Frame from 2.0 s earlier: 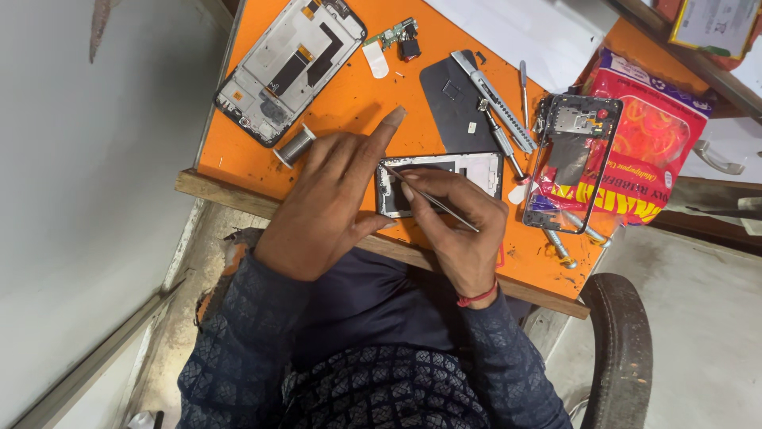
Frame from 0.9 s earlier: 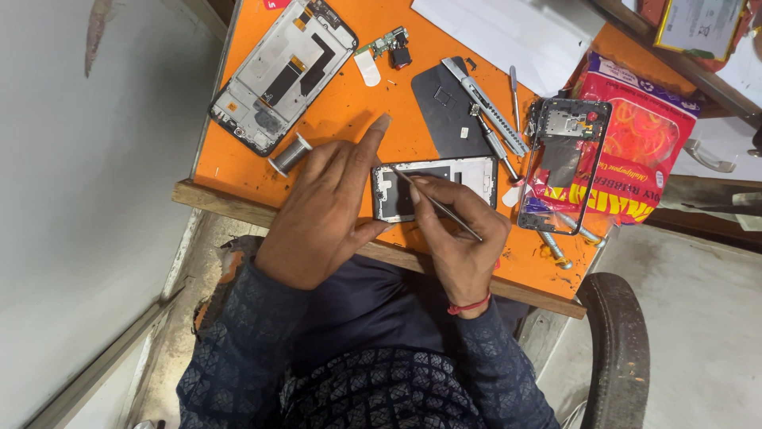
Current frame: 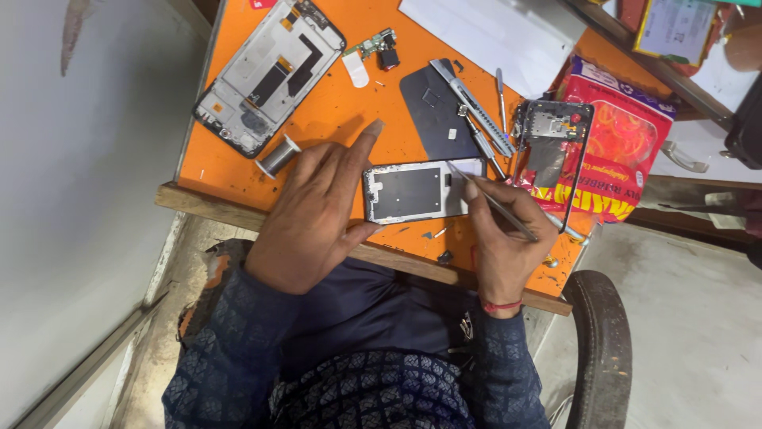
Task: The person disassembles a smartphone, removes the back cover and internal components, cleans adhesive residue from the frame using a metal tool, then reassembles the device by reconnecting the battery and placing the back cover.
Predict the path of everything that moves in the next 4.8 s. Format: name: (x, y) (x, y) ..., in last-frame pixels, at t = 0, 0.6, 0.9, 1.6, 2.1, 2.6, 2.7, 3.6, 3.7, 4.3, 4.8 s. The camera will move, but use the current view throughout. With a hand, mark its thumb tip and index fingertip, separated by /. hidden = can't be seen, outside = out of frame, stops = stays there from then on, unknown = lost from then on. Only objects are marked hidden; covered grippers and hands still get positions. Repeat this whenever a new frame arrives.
smartphone chassis with circuit board: (425, 191) (435, 188) (439, 190) (488, 209) (435, 197) (432, 185) (433, 186) (403, 148) (412, 149) (446, 170) (449, 171)
metal tweezers: (493, 203) (429, 209) (546, 233) hidden hidden (529, 265) stops
green HD packaging sleeve: (732, 2) (732, 2) (732, 2) (732, 2) (732, 2) (732, 2) (732, 2) (732, 2) (732, 2) outside outside
left hand: (376, 231)/(368, 122) (377, 229)/(375, 124) (384, 231)/(380, 130) (467, 234)/(444, 92) (399, 158)/(392, 50) (357, 119)/(396, 48) (362, 121)/(420, 68) (335, 85)/(399, 47) (345, 84)/(413, 52) (449, 124)/(421, 47) (430, 123)/(428, 50)
right hand: (474, 189)/(479, 182) (415, 203)/(418, 191) (512, 231)/(512, 222) (501, 163)/(491, 151) (451, 196)/(447, 193) (455, 207)/(446, 200) (445, 198)/(434, 203) (445, 260)/(458, 239) (528, 198)/(542, 190) outside outside

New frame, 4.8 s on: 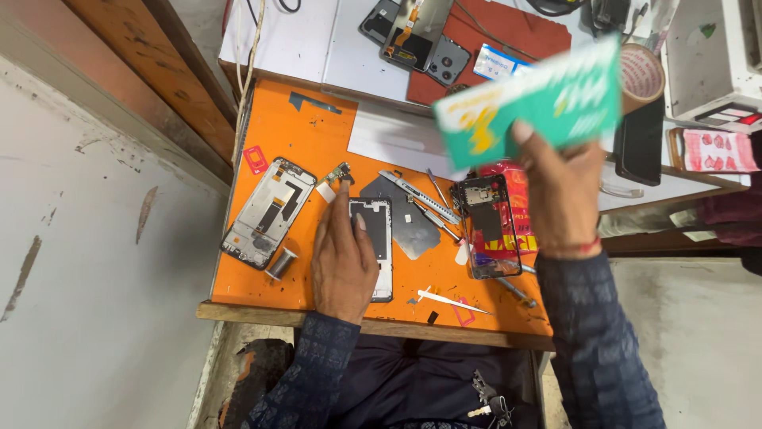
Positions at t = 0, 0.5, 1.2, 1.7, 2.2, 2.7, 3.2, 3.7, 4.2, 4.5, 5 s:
smartphone chassis with circuit board: (371, 249) (383, 250) (383, 250) (383, 250) (383, 250) (383, 250) (379, 252) (386, 252) (380, 248) (368, 239) (405, 250)
green HD packaging sleeve: (529, 104) (387, 259) (249, 256) (376, 158) stops
replacement screen with green backing: hidden hidden (411, 260) (457, 261) (449, 282) (453, 251) (496, 243) (498, 240) (480, 248) (454, 252) (463, 249)
left hand: (358, 222)/(339, 181) (420, 266)/(385, 198) (215, 244)/(210, 192) (357, 159)/(311, 144) (418, 260)/(427, 246) (437, 273)/(411, 215) (387, 236)/(347, 196) (392, 252)/(358, 211) (319, 216)/(366, 198) (320, 220)/(351, 190) (383, 256)/(366, 186)
right hand: (528, 135)/(541, 116) (420, 255)/(407, 238) (447, 259)/(443, 246) (495, 265)/(490, 249) (489, 277)/(487, 266) (447, 296)/(448, 218) (485, 287)/(469, 214) (493, 280)/(475, 211) (465, 290)/(460, 223) (439, 304)/(448, 237) (440, 304)/(453, 231)

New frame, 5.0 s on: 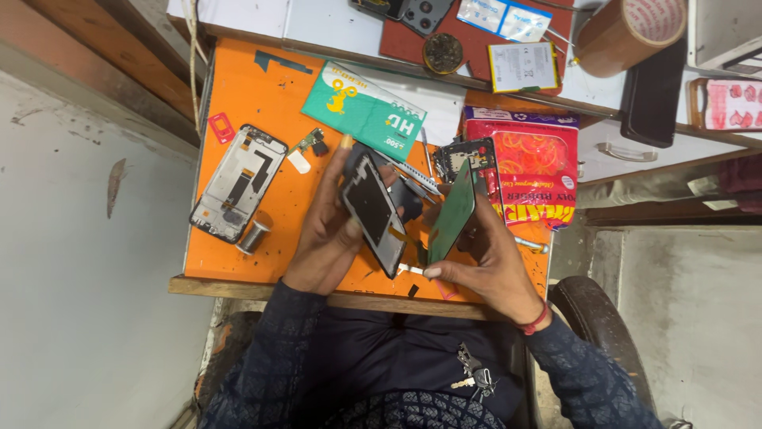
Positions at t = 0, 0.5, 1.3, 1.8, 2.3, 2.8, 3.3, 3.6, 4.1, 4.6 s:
smartphone chassis with circuit board: (374, 214) (415, 228) (418, 213) (422, 229) (424, 237) (413, 226) (417, 224) stops
replacement screen with green backing: (452, 214) (414, 230) (419, 213) hidden hidden hidden hidden hidden hidden hidden
left hand: (359, 223)/(346, 145) (410, 258)/(380, 158) (409, 232)/(362, 161) (400, 223)/(380, 168) (400, 247)/(399, 186) (405, 237)/(389, 175) (394, 222)/(393, 176) (394, 222)/(392, 177) (399, 227)/(392, 178) (401, 231)/(393, 180)
right hand: (426, 273)/(443, 195) (406, 289)/(426, 203) (432, 250)/(436, 208) (447, 233)/(441, 206) (449, 230)/(439, 212) (420, 260)/(427, 237) (428, 255)/(422, 236) (429, 259)/(420, 235) stops

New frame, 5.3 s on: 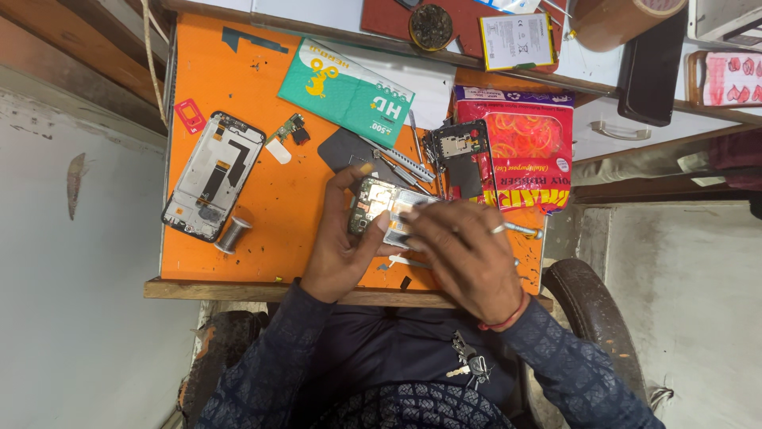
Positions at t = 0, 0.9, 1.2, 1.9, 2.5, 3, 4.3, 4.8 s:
smartphone chassis with circuit board: (405, 218) (393, 225) (411, 246) (409, 252) (408, 249) (419, 250) (349, 199) (346, 193)
left hand: (386, 218)/(367, 167) (357, 199)/(408, 191) (391, 216)/(429, 216) (396, 221)/(436, 229) (394, 215)/(429, 231) (408, 225)/(439, 233) (335, 182)/(331, 165) (327, 179)/(322, 165)
right hand: (420, 243)/(414, 210) (431, 223)/(456, 180) (436, 221)/(441, 185) (430, 231)/(444, 202) (430, 230)/(445, 186) (430, 228)/(455, 209) (537, 53)/(572, 66) (526, 63)/(568, 61)

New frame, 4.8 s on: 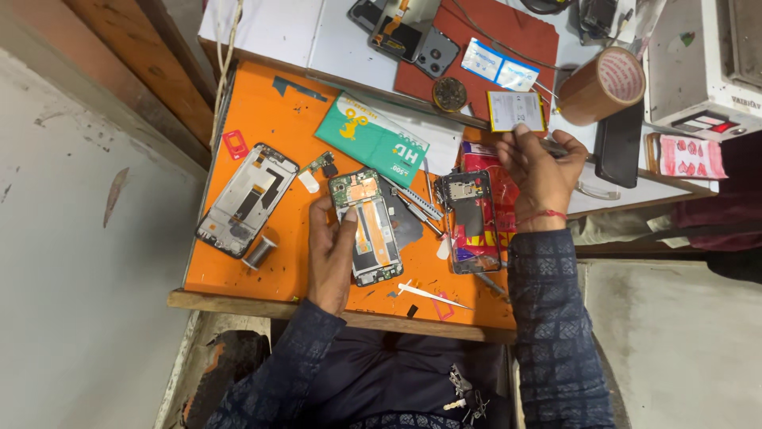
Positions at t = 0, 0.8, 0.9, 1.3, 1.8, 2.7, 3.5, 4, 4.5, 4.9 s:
smartphone chassis with circuit board: (367, 226) (367, 228) (368, 227) (376, 234) (383, 239) (384, 250) (384, 254) stops
yellow-edged phone battery: (517, 112) (524, 130) (535, 134) (393, 248) (387, 252) (385, 262) (387, 270) (390, 269) stops
left hand: (352, 212)/(346, 200) (329, 207)/(348, 198) (332, 208)/(348, 198) (341, 214)/(362, 211) (342, 216)/(370, 209) (392, 238)/(376, 212) (394, 242)/(375, 209) (400, 244)/(377, 213) stops
right hand: (524, 130)/(556, 131) (532, 141)/(572, 139) (531, 150)/(571, 140) (410, 249)/(421, 219) (402, 251)/(411, 231) (408, 233)/(414, 208) (408, 242)/(413, 215) (410, 239)/(416, 220) (411, 235)/(418, 218) (417, 230)/(414, 215)

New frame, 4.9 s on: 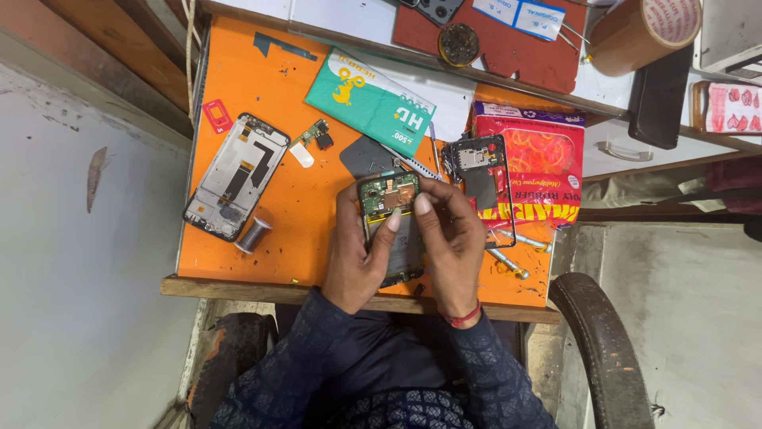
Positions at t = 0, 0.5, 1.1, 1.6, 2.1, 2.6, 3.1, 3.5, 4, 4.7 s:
smartphone chassis with circuit board: (391, 229) (389, 229) (369, 205) (384, 206) (407, 229) (413, 237) stops
yellow-edged phone battery: (395, 243) (392, 245) (378, 216) (393, 215) (414, 238) hidden hidden hidden hidden hidden
left hand: (396, 216)/(378, 185) (395, 217)/(377, 182) (367, 203)/(351, 160) (399, 230)/(344, 148) (413, 261)/(373, 161) (421, 269)/(388, 167) (427, 275)/(399, 170) stops
right hand: (421, 202)/(418, 185) (412, 204)/(418, 188) (378, 274)/(383, 231) (412, 277)/(407, 227) (420, 273)/(413, 206) (441, 263)/(418, 217) (427, 252)/(420, 223) stops

